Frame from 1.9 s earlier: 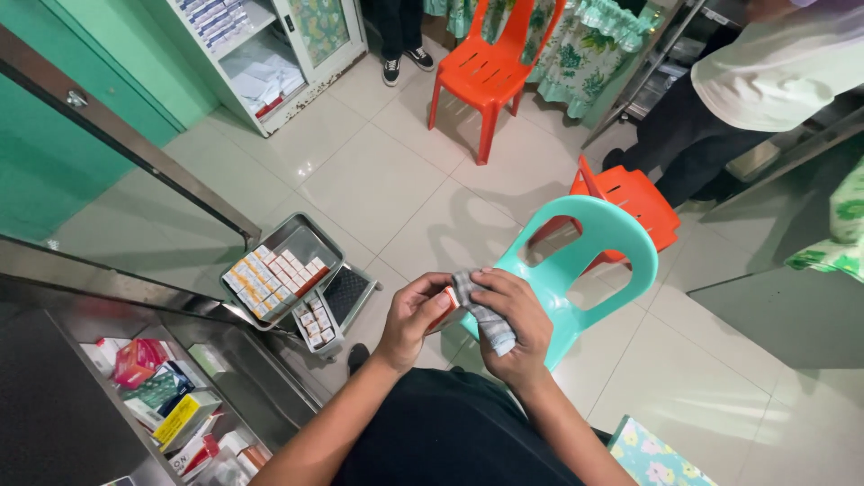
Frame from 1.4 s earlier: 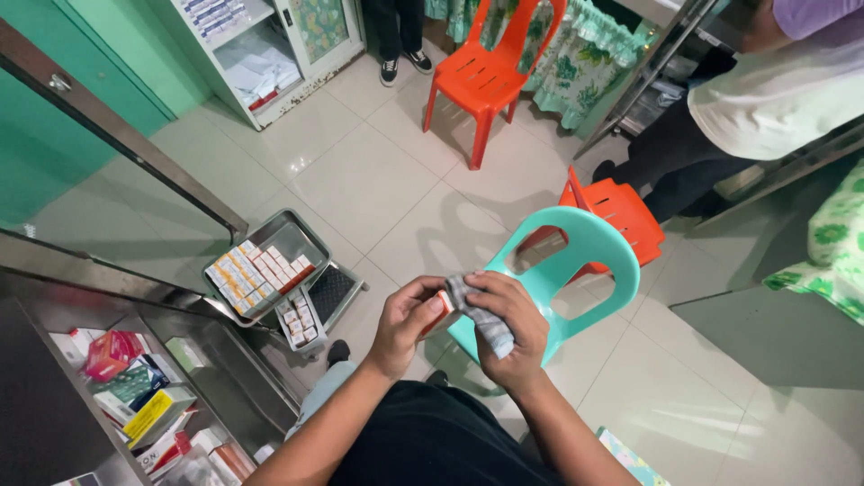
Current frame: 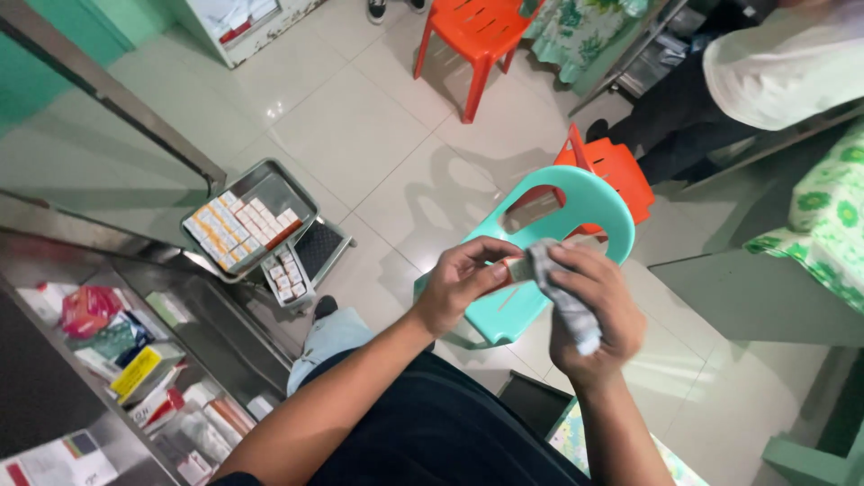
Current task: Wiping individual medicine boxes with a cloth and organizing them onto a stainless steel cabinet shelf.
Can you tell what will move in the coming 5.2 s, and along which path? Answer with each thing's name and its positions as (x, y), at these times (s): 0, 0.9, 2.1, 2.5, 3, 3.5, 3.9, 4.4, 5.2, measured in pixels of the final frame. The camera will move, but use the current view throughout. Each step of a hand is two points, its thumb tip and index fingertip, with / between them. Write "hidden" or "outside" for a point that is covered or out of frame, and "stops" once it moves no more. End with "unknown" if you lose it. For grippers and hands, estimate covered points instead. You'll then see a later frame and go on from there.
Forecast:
orange and white medicine box: (513, 271) (526, 270) (466, 265) (476, 269) (459, 270) (449, 257) (381, 240) (355, 242) (332, 232)
gray checkered cloth: (563, 297) (604, 288) (523, 271) (523, 274) (506, 270) (483, 254) (381, 228) (347, 238) (333, 247)
left hand: (508, 268)/(522, 250) (522, 269)/(534, 252) (472, 253)/(487, 237) (481, 260)/(495, 247) (462, 257)/(475, 241) (453, 236)/(468, 227) (390, 220)/(411, 213) (359, 226)/(381, 221) (318, 210)/(345, 200)
right hand: (547, 281)/(547, 277) (620, 313)/(588, 273) (511, 266)/(506, 256) (509, 265)/(506, 255) (493, 264)/(489, 254) (472, 240)/(469, 233) (372, 216)/(372, 208) (341, 220)/(342, 215) (321, 239)/(330, 224)

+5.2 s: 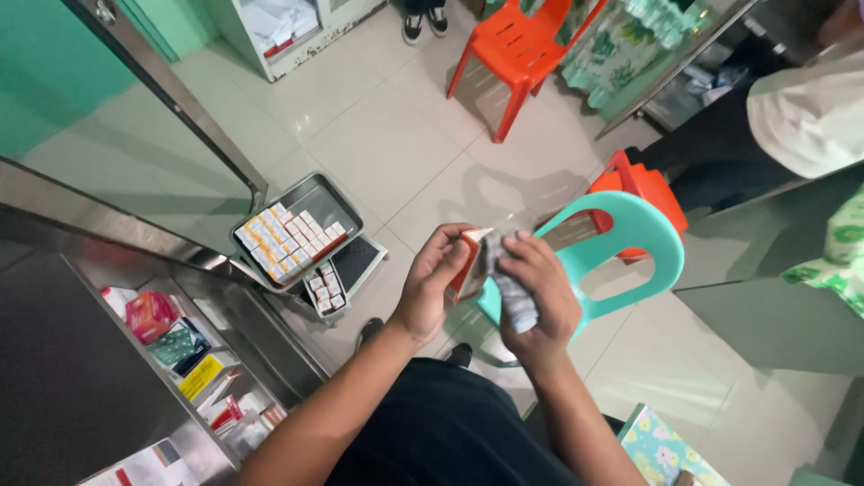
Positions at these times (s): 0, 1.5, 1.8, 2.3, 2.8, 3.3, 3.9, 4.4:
orange and white medicine box: (470, 262) (494, 282) (491, 268) (514, 255) (503, 282) (521, 269) (517, 269) (497, 276)
gray checkered cloth: (508, 283) (515, 323) (504, 315) (503, 310) (537, 313) (539, 316) (512, 323) (536, 311)
left hand: (464, 241)/(477, 229) (478, 255)/(506, 240) (479, 247)/(506, 235) (509, 230)/(540, 225) (497, 255)/(522, 243) (509, 248)/(534, 239) (510, 243)/(536, 240) (490, 251)/(511, 242)
right hand: (498, 276)/(500, 260) (503, 318)/(508, 304) (491, 309)/(497, 297) (494, 305)/(498, 300) (527, 315)/(530, 302) (526, 309)/(528, 302) (504, 310)/(504, 309) (525, 304)/(524, 296)

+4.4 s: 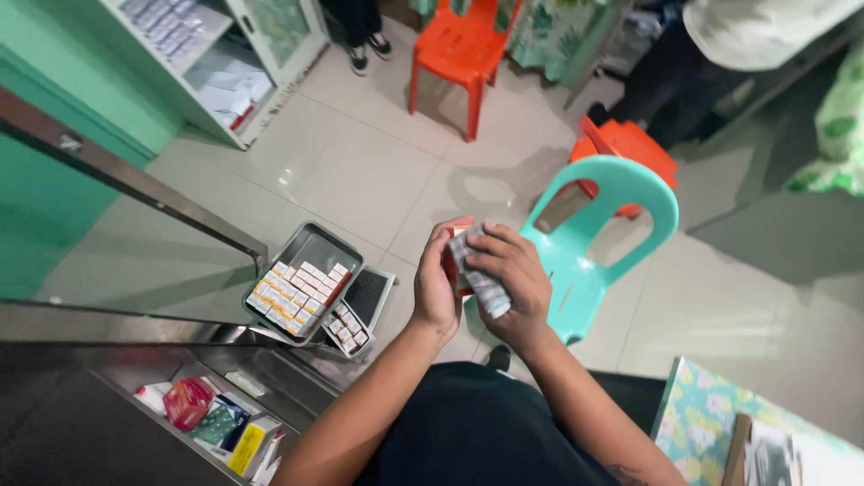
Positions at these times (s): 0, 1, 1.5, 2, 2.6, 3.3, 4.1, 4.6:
orange and white medicine box: (456, 257) (465, 265) (468, 234) (443, 239) (452, 222) (418, 247) (466, 228) (410, 234)
gray checkered cloth: (479, 273) (481, 268) (479, 287) (467, 278) (445, 275) (436, 262) (481, 261) (437, 272)
left hand: (442, 235)/(462, 221) (459, 231)/(484, 224) (448, 215)/(469, 201) (420, 224)/(436, 207) (433, 201)/(453, 190) (407, 222)/(427, 207) (453, 212)/(476, 196) (386, 211)/(406, 190)
right hand: (466, 269)/(465, 262) (472, 262)/(470, 253) (463, 279)/(466, 268) (457, 286)/(453, 262) (435, 275)/(435, 262) (426, 262)/(425, 248) (463, 261)/(466, 245) (427, 274)/(426, 256)

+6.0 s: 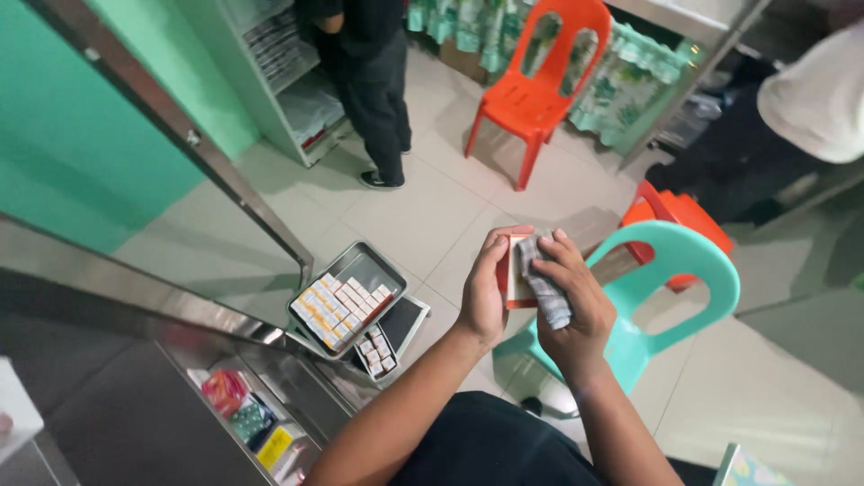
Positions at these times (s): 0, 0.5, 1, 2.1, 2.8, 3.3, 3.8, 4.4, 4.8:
orange and white medicine box: (513, 271) (495, 256) (511, 255) (526, 291) (514, 296) (489, 292) (505, 294) (535, 302) (509, 296)
gray checkered cloth: (544, 282) (520, 298) (508, 302) (554, 298) (527, 300) (502, 301) (530, 299) (558, 302) (527, 299)
left hand: (502, 238)/(524, 228) (484, 229)/(494, 231) (500, 233)/(516, 240) (516, 246)/(547, 247) (520, 246)/(548, 256) (491, 246)/(508, 260) (504, 240)/(526, 261) (532, 245)/(552, 267) (517, 241)/(533, 267)
right hand: (536, 271)/(534, 262) (510, 300)/(512, 288) (506, 305)/(502, 290) (556, 300)/(543, 287) (528, 307)/(519, 292) (507, 304)/(494, 290) (523, 301)/(519, 289) (550, 299)/(545, 289) (524, 295)/(518, 285)

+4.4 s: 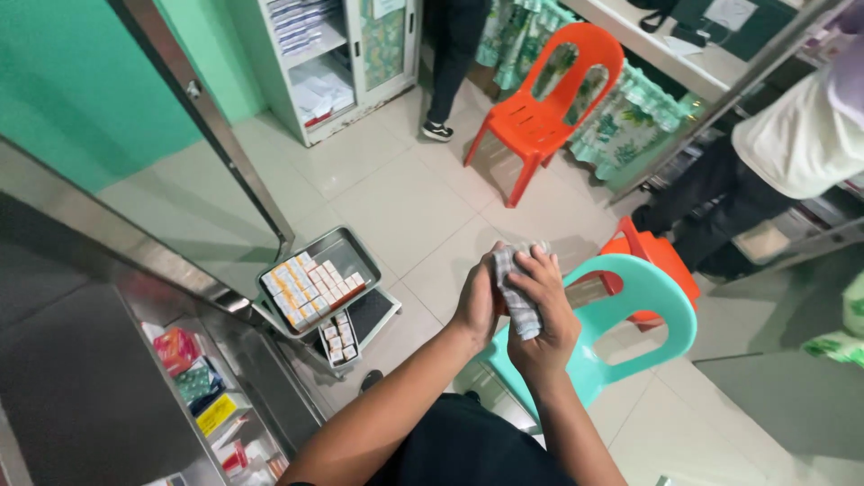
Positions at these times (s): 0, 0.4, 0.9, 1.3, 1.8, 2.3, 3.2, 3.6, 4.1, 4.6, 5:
orange and white medicine box: (498, 290) (474, 281) (476, 277) (494, 274) (506, 276) (497, 272) (496, 277) (510, 286) (467, 253) (421, 245) (433, 250)
gray checkered cloth: (517, 289) (489, 281) (493, 276) (521, 276) (526, 277) (507, 267) (523, 282) (539, 281) (490, 267) (438, 258) (447, 274)
left hand: (504, 236)/(519, 260) (490, 230)/(501, 256) (475, 228)/(491, 245) (487, 233)/(504, 243) (507, 231)/(521, 243) (505, 224)/(514, 243) (494, 231)/(516, 240) (505, 244)/(523, 252) (466, 216)/(480, 226) (427, 230)/(439, 222) (443, 279)/(461, 259)
right hand: (511, 285)/(507, 274) (486, 277)/(482, 267) (486, 272)/(485, 262) (512, 272)/(511, 261) (518, 270)/(519, 259) (503, 263)/(500, 253) (514, 282)/(509, 271) (530, 283)/(527, 270) (481, 263)/(480, 250) (433, 261)/(431, 245) (446, 276)/(439, 262)

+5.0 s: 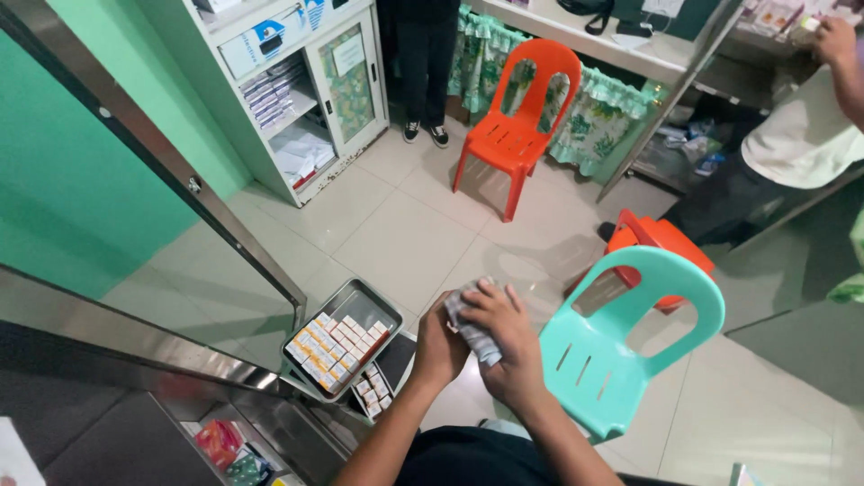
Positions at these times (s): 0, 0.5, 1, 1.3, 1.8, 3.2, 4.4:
orange and white medicine box: (449, 302) (463, 304) (507, 321) (508, 317) hidden (549, 329) hidden
gray checkered cloth: (473, 325) (506, 306) (503, 339) (507, 327) (497, 329) (540, 347) (548, 335)
left hand: (464, 327)/(477, 303) (468, 307)/(456, 293) (507, 328)/(501, 305) (499, 330)/(505, 304) (487, 338)/(490, 320) (531, 341)/(544, 314) (530, 343)/(534, 322)
right hand: (473, 327)/(463, 316) (500, 307)/(492, 292) (510, 301)/(490, 312) (516, 297)/(503, 305) (513, 341)/(494, 326) (539, 320)/(533, 328) (560, 348)/(539, 335)

